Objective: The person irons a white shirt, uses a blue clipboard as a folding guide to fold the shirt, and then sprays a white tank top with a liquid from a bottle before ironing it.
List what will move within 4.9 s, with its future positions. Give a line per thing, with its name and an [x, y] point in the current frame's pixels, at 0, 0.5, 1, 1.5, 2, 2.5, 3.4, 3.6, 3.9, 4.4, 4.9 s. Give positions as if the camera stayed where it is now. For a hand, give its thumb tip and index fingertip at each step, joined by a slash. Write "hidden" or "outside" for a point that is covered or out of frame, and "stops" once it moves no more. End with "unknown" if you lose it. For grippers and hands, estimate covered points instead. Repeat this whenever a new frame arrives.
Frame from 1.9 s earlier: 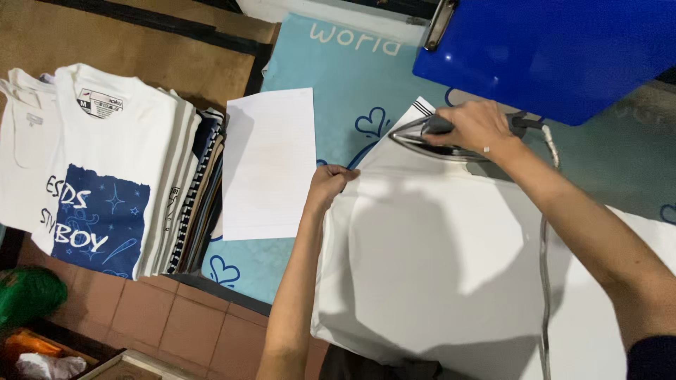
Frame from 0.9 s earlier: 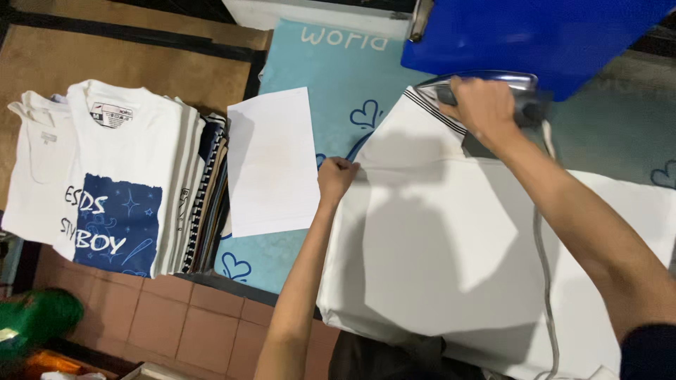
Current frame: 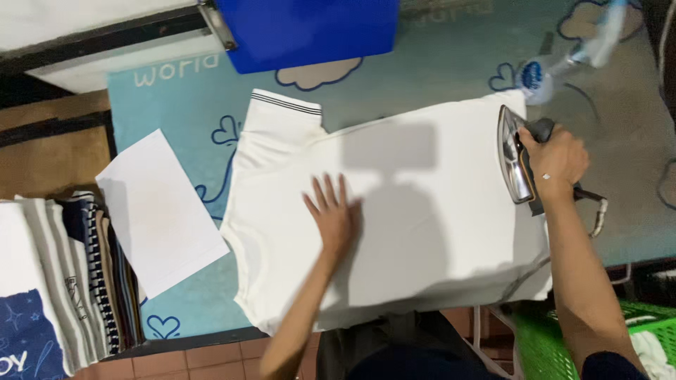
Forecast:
grey electric clothes iron: [523, 158] [620, 136] [599, 162] stops
white shirt with striped cuffs: [386, 211] [386, 211] [386, 211] [386, 211] [386, 211] [386, 211] [399, 217] [393, 220] [395, 225] stops
blue clipboard: [306, 30] [306, 30] [306, 30] [306, 30] outside [338, 24] [324, 253] [320, 253] [318, 254] [315, 250] [315, 248]
left hand: [360, 201]/[341, 177] [482, 266]/[471, 227] [406, 247]/[389, 224] [337, 224]/[311, 207] [238, 64]/[213, 54] [228, 58]/[226, 54] [250, 306]/[242, 309] [248, 308]/[248, 308] [245, 301]/[247, 303] [243, 306]/[246, 308] [254, 316]/[254, 318]
right hand: [521, 129]/[549, 150] [643, 149]/[657, 151] [458, 235]/[471, 210] [481, 208]/[496, 182] [395, 41]/[409, 18] [421, 51]/[434, 36] [351, 274]/[340, 233] [343, 277]/[329, 242] [339, 279]/[323, 245] [335, 277]/[320, 243] [334, 276]/[320, 243]

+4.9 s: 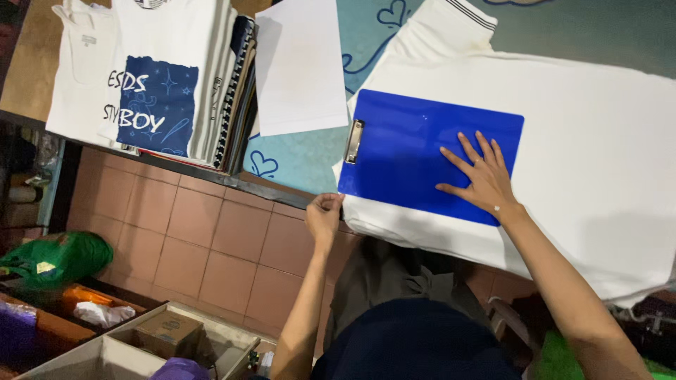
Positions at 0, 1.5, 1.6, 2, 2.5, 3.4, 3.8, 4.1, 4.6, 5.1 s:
white shirt with striped cuffs: [518, 169] [528, 151] [522, 146] [540, 150] [544, 148] [528, 153] [529, 148] [536, 144] [534, 140] [552, 129]
blue clipboard: [431, 156] [442, 137] stops
left hand: [342, 196]/[338, 200] [372, 154]/[352, 155] [371, 142]/[364, 152] [441, 191]/[447, 167] [501, 218]/[513, 189] [383, 148]/[372, 154] [377, 162]/[373, 156] [417, 174]/[411, 149] [401, 79]/[387, 54] [412, 46]/[403, 57]
right hand: [438, 189]/[440, 151] outside [675, 222]/outside [596, 213]/[603, 202] [618, 222]/[641, 196] [438, 170]/[441, 176] [435, 179]/[451, 185] [420, 179]/[423, 154] [595, 110]/[600, 81] [653, 98]/[651, 92]

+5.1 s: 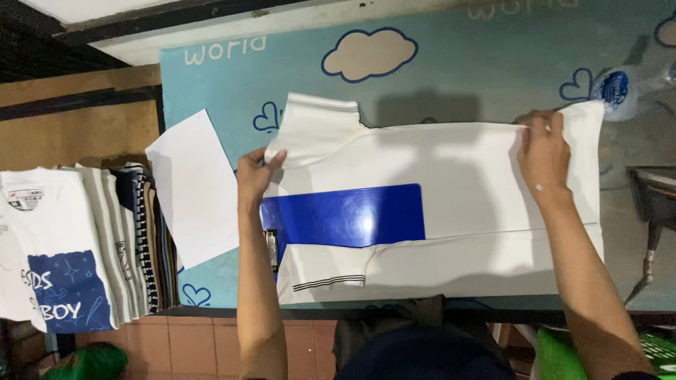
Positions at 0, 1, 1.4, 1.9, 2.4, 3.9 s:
white shirt with striped cuffs: [433, 206] [430, 254] [417, 262] [425, 258] [435, 248] [414, 274]
blue clipboard: [343, 216] [343, 216] [343, 216] [343, 216] [343, 216] [271, 244]
left hand: [285, 152]/[282, 161] [297, 233]/[286, 232] [294, 252]/[289, 250] [312, 248]/[306, 241] [391, 244]/[392, 238] [267, 253]/[267, 254]
right hand: [527, 134]/[524, 127] [405, 226]/[405, 221] [358, 236]/[371, 230] [429, 222]/[429, 215] [587, 242]/[578, 229] [402, 261]/[409, 229]

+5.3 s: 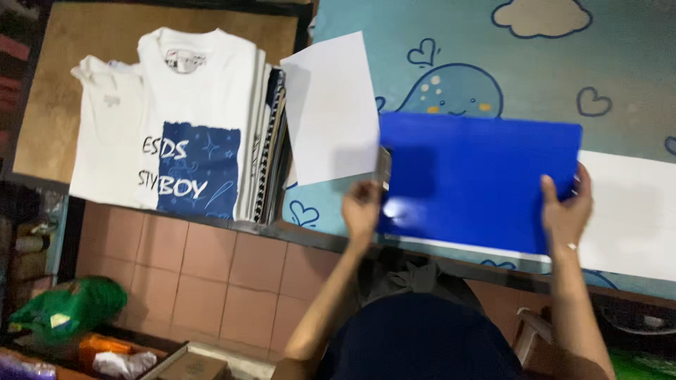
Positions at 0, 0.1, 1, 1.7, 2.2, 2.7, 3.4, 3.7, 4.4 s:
white shirt with striped cuffs: [607, 211] [607, 211] [594, 216] [599, 208] [488, 196] [475, 190] [470, 194] stops
blue clipboard: [477, 184] [497, 197] [467, 195] [463, 190] [398, 180] [387, 176] [379, 173] [381, 140] [504, 44]
left hand: [374, 182]/[376, 188] [398, 194]/[397, 195] [386, 194]/[382, 192] [385, 192]/[381, 188] [389, 192]/[386, 187] [381, 186]/[377, 186] [356, 183]/[360, 186] [298, 148]/[302, 150] [390, 58]/[391, 58]
right hand: [543, 175]/[575, 162] [563, 191]/[595, 179] outside [539, 190]/[552, 182] [412, 194]/[420, 184] [392, 193]/[403, 187] [502, 226]/[512, 194] [503, 224]/[512, 193] [575, 89]/[602, 69]

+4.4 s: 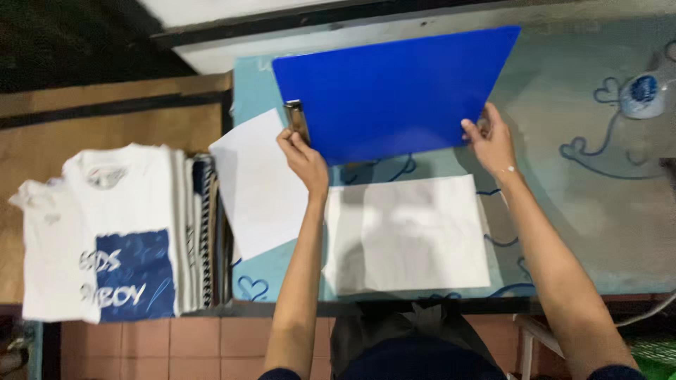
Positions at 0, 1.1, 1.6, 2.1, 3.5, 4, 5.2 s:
white shirt with striped cuffs: [407, 234] [407, 234] [407, 234] [407, 234] [393, 239] [397, 235] [396, 216]
blue clipboard: [396, 95] [443, 48] stops
left hand: [289, 135]/[292, 133] [431, 230]/[428, 204] [383, 209]/[369, 185] [347, 234]/[329, 213] [310, 286]/[321, 272] [338, 204]/[329, 205] [349, 254]/[320, 254]
right hand: [464, 122]/[481, 102] [432, 190]/[429, 173] [410, 211]/[415, 184] [473, 227]/[488, 208] [480, 265]/[459, 265] [453, 195]/[463, 191] [459, 218]/[474, 189]

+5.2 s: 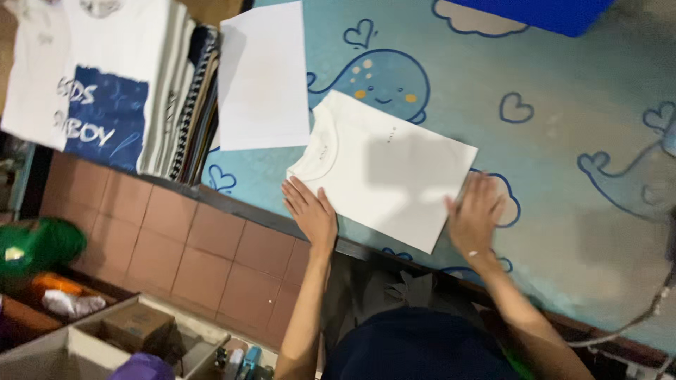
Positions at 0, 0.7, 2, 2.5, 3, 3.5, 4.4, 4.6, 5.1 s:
white shirt with striped cuffs: [382, 169] [391, 172] [345, 191] [215, 206] [44, 149] outside [30, 62] [37, 63] [29, 60]
left hand: [322, 188]/[294, 177] [320, 126]/[315, 134] [310, 244]/[305, 241] [171, 277]/[171, 260] [10, 232]/[13, 212] outside outside outside [19, 33]/outside
right hand: [443, 194]/[472, 171] [459, 221]/[466, 222] [363, 139]/[373, 126] [229, 135]/[243, 113] [57, 73]/[66, 48] outside [24, 1]/[53, 7] [34, 6]/[59, 8] [49, 21]/outside

